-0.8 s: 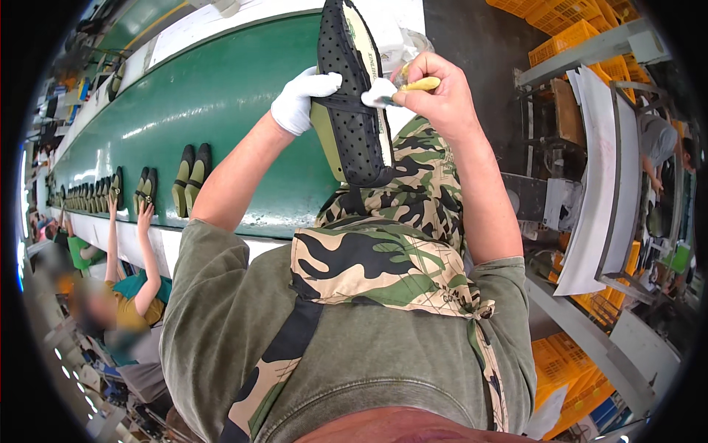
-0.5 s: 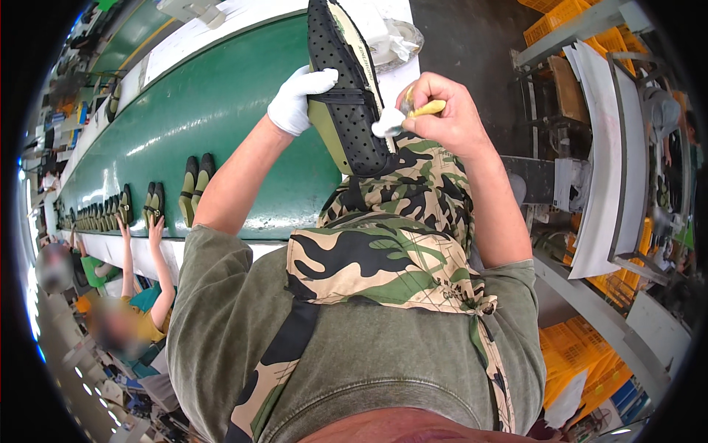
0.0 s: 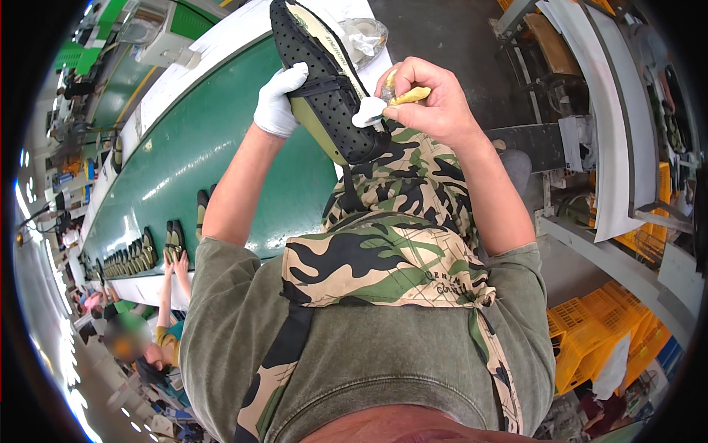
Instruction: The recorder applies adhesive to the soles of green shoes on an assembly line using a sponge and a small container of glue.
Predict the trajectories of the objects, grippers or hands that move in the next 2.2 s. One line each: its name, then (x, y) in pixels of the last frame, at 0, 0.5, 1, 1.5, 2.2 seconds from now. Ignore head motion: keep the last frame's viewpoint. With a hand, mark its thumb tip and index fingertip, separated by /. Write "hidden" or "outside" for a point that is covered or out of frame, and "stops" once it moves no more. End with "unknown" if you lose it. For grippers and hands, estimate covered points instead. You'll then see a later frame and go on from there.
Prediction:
green shoe with black dotted upper: (330, 86) (353, 63) outside (636, 62) (612, 45)
yellow-handled glue applicator with white tip: (392, 103) (431, 74) (503, 115) (499, 109) (496, 102)
left hand: (302, 67)/(323, 55) (323, 47)/(347, 29) unknown
right hand: (393, 110)/(412, 99) (423, 83)/(442, 75) (503, 115)/(509, 117) (499, 108)/(504, 111) (496, 104)/(499, 105)

